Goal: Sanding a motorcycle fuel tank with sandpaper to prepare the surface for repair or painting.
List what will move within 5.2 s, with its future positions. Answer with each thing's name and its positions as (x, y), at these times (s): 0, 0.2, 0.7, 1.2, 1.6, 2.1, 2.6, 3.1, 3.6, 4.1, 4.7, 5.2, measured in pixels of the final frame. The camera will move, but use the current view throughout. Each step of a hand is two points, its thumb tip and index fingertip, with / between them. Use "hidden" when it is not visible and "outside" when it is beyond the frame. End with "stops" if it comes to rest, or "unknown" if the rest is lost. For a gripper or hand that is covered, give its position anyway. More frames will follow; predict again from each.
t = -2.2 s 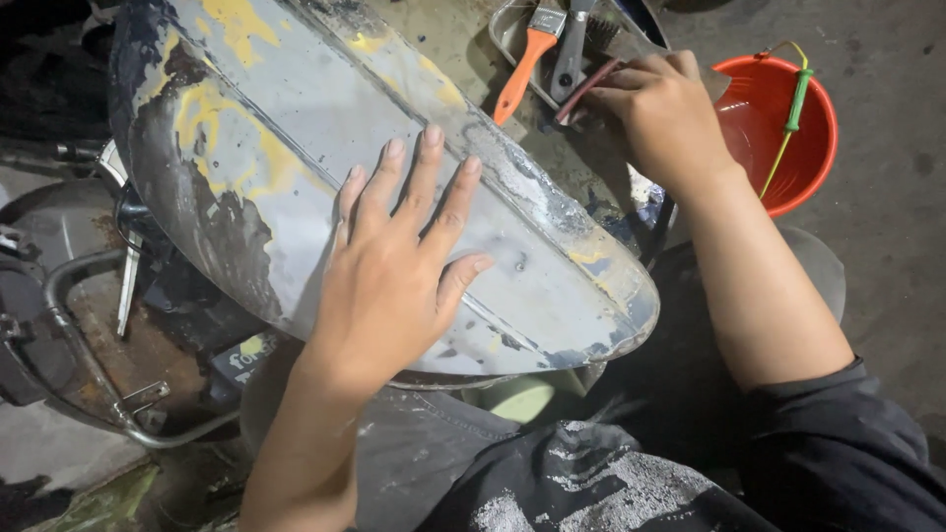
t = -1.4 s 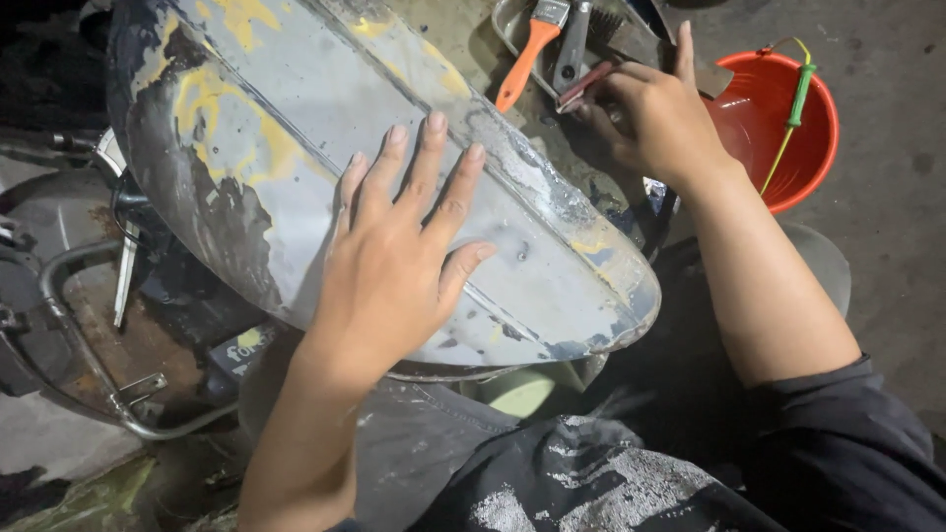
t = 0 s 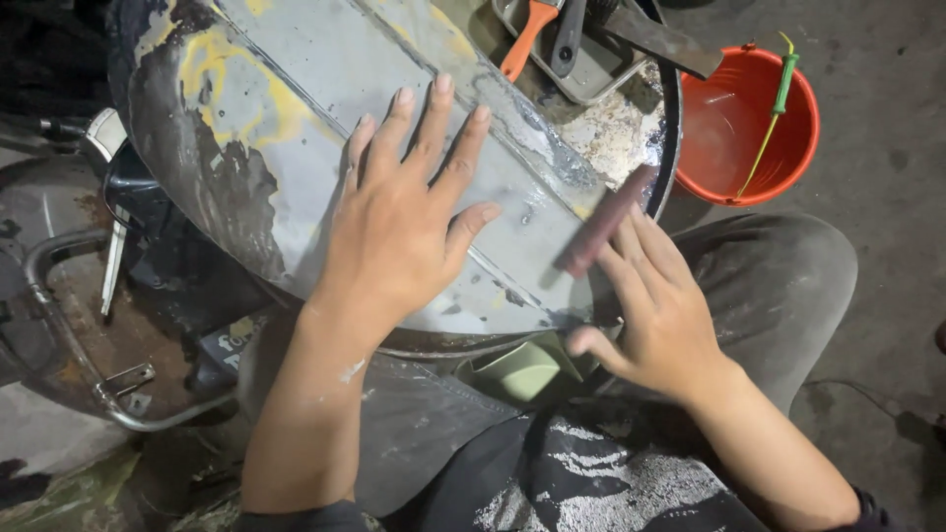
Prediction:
maroon curled sandpaper: (610, 220) (629, 275) (613, 248) (608, 261) (607, 262) (601, 235) (619, 278) (604, 235) (602, 240) (626, 299) (636, 260) (638, 258)
right hand: (567, 351)/(591, 234) (595, 387)/(628, 327) (584, 354)/(612, 270) (569, 365)/(605, 271) (561, 366)/(612, 260) (557, 346)/(597, 228) (565, 389)/(611, 271) (556, 363)/(597, 225) (557, 370)/(594, 228) (576, 411)/(620, 289) (596, 379)/(634, 242) (586, 386)/(631, 240)

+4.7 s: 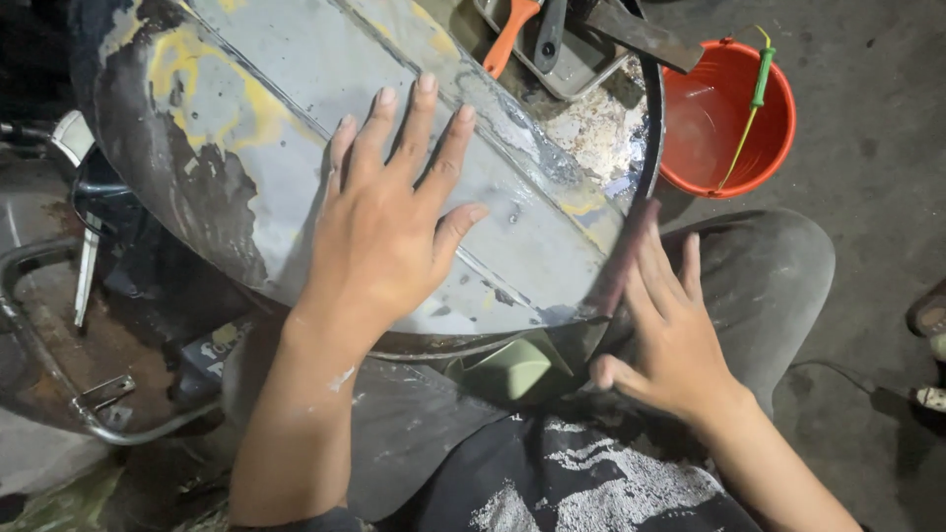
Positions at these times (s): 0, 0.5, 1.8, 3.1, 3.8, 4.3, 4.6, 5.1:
maroon curled sandpaper: (625, 259) (627, 257) (626, 239) (602, 196) (633, 258) (633, 274) (619, 273) (618, 250)
right hand: (589, 379)/(623, 241) (579, 386)/(620, 239) (620, 250)/(667, 213) (587, 212)/(656, 108) (620, 269)/(696, 195) (637, 279)/(658, 268) (641, 275)/(641, 248) (633, 295)/(613, 275)

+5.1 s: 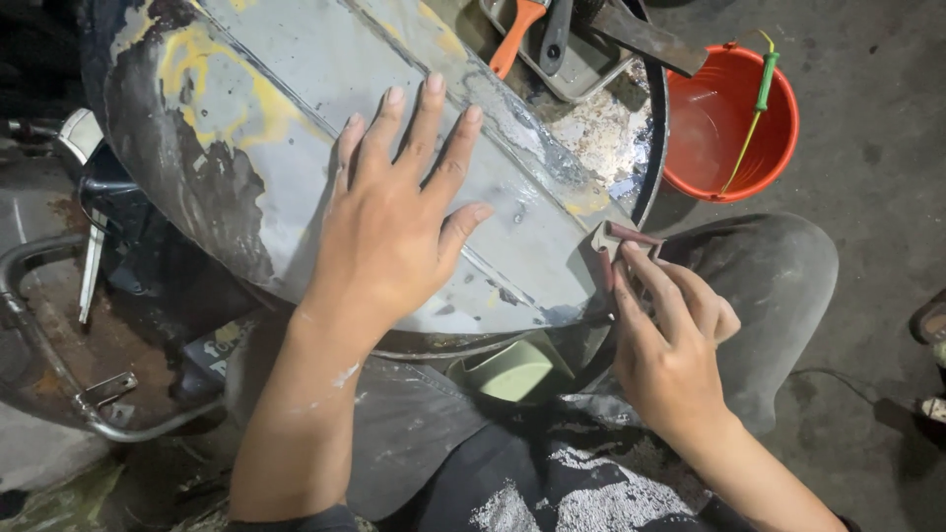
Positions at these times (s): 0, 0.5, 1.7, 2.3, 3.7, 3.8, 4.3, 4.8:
maroon curled sandpaper: (621, 251) (611, 246) (588, 191) (612, 247) (626, 259) (612, 245) (609, 242) (591, 202)
right hand: (636, 296)/(617, 276) (637, 301)/(602, 263) (557, 281)/(581, 194) (568, 358)/(611, 253) (581, 373)/(627, 262) (568, 361)/(615, 249) (573, 359)/(610, 247) (555, 327)/(592, 206)

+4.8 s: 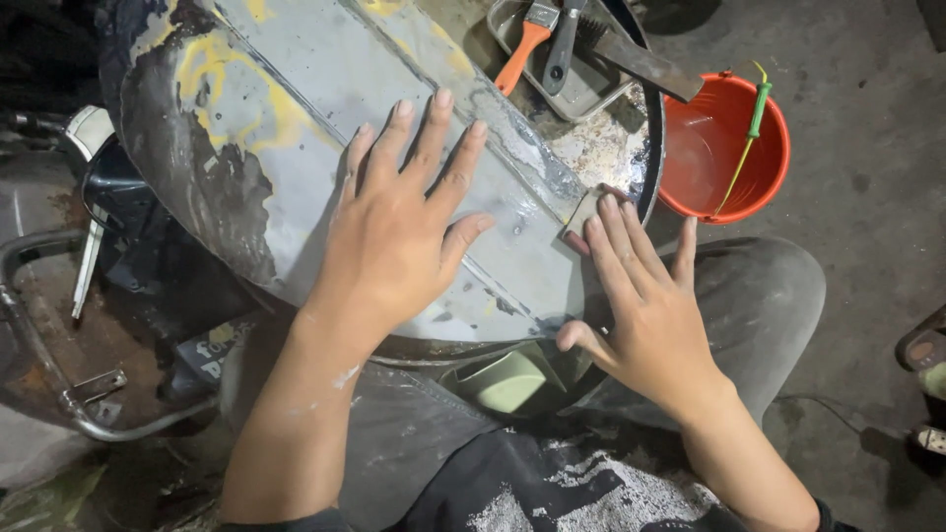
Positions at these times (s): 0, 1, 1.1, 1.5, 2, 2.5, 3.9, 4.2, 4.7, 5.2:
maroon curled sandpaper: (590, 216) (581, 214) (592, 238) (578, 233) (609, 268) (663, 260) (675, 183) (610, 81) (582, 79) (577, 80)
right hand: (551, 337)/(590, 221) (548, 344)/(581, 220) (561, 361)/(593, 246) (540, 358)/(577, 239) (581, 378)/(614, 275) (632, 318)/(674, 242) (661, 217)/(696, 199) (620, 115)/(607, 65) (556, 118)/(568, 87) (562, 101)/(564, 102)

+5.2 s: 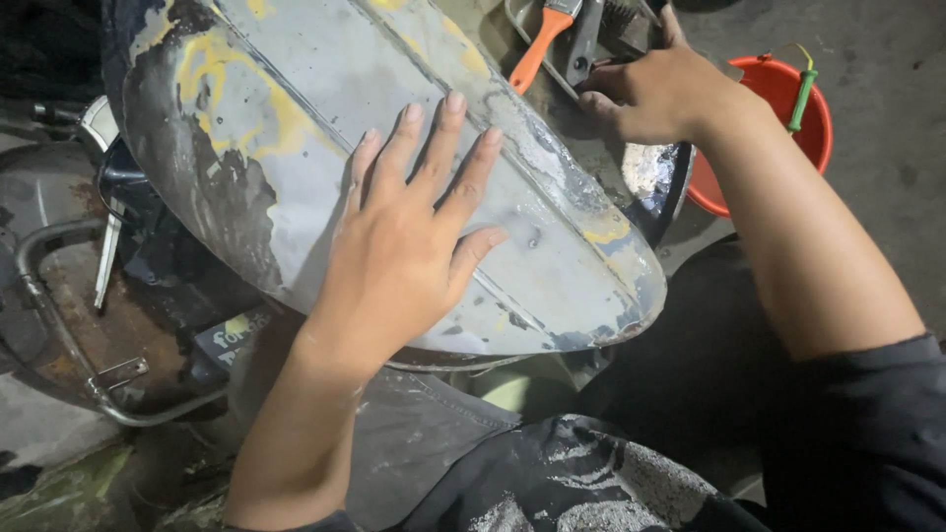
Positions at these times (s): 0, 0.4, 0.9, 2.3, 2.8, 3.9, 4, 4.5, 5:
maroon curled sandpaper: (603, 69) (599, 64) (601, 79) (649, 20) (645, 165) (636, 248) (636, 247) (644, 260) (642, 258)
right hand: (586, 94)/(588, 93) (597, 100)/(581, 77) (629, 90)/(607, 78) (646, 46)/(667, 32) (669, 200)/(664, 176) (607, 336)/(607, 281) (603, 342)/(607, 281) (599, 361)/(613, 293) (597, 363)/(612, 291)

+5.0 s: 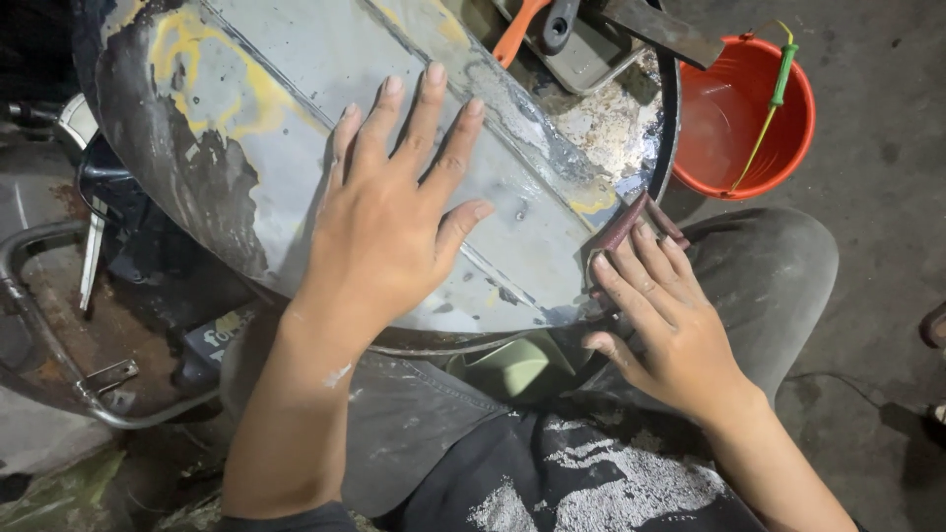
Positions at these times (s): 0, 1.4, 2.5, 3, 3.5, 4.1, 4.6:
maroon curled sandpaper: (628, 231) (632, 239) (597, 185) (623, 233) (623, 234) (576, 150) (620, 223)
right hand: (587, 338)/(600, 265) (575, 372)/(605, 263) (555, 330)/(572, 205) (567, 362)/(593, 254) (573, 361)/(595, 258) (543, 315)/(554, 172) (548, 373)/(593, 244)

